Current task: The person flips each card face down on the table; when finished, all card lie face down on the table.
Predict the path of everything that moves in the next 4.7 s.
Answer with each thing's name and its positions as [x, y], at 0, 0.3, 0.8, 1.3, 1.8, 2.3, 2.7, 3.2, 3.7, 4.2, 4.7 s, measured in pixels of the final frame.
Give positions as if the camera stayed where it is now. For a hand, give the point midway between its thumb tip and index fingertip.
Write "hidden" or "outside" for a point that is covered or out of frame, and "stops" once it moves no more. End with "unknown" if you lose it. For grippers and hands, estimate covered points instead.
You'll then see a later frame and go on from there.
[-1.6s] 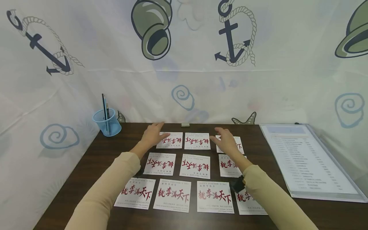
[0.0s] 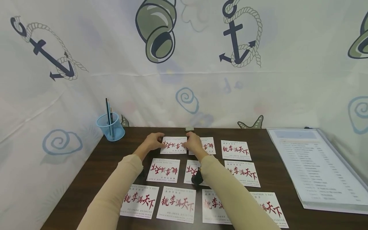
white card with red calligraphy: [174, 145] [174, 144] [175, 144] [175, 144] [176, 142] [177, 138] [180, 136] [181, 133] [181, 129] [176, 128] [175, 129]
left hand: [160, 140] [161, 140] [161, 139] [161, 138] [162, 134] [161, 131] [164, 129] [166, 128] [170, 124] [163, 124] [158, 131]
right hand: [180, 139] [180, 139] [182, 138] [182, 137] [184, 136] [183, 134] [169, 140] [168, 140] [175, 135] [183, 130] [183, 133]

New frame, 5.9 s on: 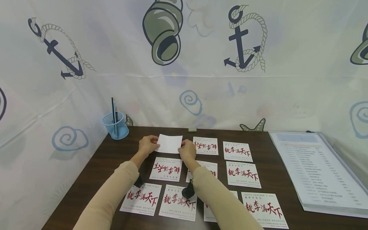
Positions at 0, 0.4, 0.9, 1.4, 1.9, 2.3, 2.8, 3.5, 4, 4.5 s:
white card with red calligraphy: [205, 146] [205, 146] [205, 146] [205, 146] [205, 146] [205, 147] [205, 147] [205, 144] [204, 141] [205, 138]
left hand: [153, 142] [154, 143] [154, 143] [170, 137] [188, 139] [189, 140] [191, 141] [190, 136] [189, 133] [190, 131]
right hand: [176, 146] [176, 146] [177, 145] [200, 135] [211, 139] [211, 141] [211, 141] [211, 137] [209, 137] [191, 142]

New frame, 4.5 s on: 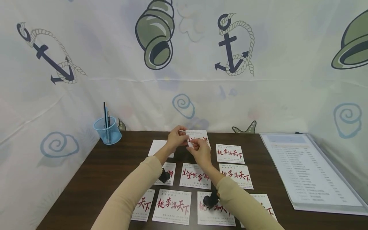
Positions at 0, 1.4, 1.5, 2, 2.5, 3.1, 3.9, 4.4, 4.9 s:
white card with red calligraphy: [198, 139] [195, 132] [195, 134] [194, 146] [193, 150] stops
left hand: [183, 134] [180, 134] [180, 136] [178, 144] [178, 148] [178, 151] [190, 141] [208, 146] [213, 147]
right hand: [184, 144] [202, 135] [202, 136] [201, 147] [200, 150] [200, 151] [211, 141] [234, 145] [236, 148]

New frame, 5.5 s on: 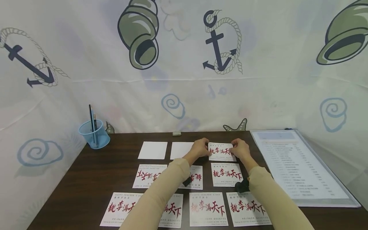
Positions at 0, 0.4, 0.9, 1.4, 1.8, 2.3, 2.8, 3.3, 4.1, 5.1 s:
white card with red calligraphy: [222, 152] [221, 150] [221, 148] [215, 144] [213, 139] [214, 134] [210, 134] [214, 136] [219, 150] [218, 152]
left hand: [205, 147] [205, 146] [204, 141] [198, 137] [198, 134] [204, 129] [194, 131] [197, 137] [202, 149] [201, 155]
right hand: [227, 146] [227, 143] [227, 139] [222, 138] [202, 144] [207, 139] [217, 135] [222, 137] [226, 149] [226, 152]

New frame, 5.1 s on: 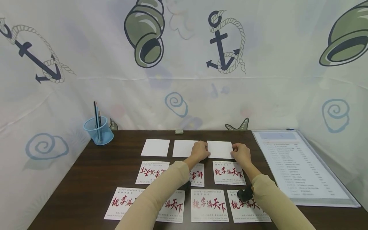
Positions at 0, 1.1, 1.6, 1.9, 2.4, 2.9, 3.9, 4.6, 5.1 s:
white card with red calligraphy: [152, 172] [152, 172] [152, 172] [153, 173] [152, 174] [152, 174] [158, 161] [164, 145] [159, 144]
left hand: [203, 153] [149, 155] [139, 165] [140, 166] [140, 167] [140, 166] [142, 151] [152, 141] [150, 139]
right hand: [228, 150] [177, 154] [162, 166] [162, 166] [162, 167] [163, 165] [169, 154] [156, 155] [167, 146]

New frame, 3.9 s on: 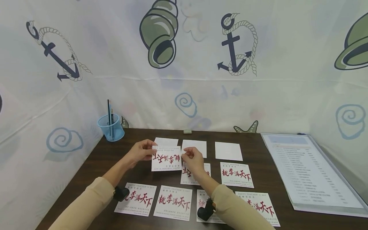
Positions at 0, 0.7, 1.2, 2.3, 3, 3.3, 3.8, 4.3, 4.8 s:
white card with red calligraphy: [167, 158] [173, 143] [169, 142] [161, 163] [158, 167] stops
left hand: [152, 149] [162, 140] [160, 137] [145, 159] [143, 164] [142, 164] [142, 165] [144, 161] [177, 163]
right hand: [178, 153] [166, 153] [176, 145] [170, 164] [167, 169] [167, 169] [167, 169] [179, 161] [201, 165]

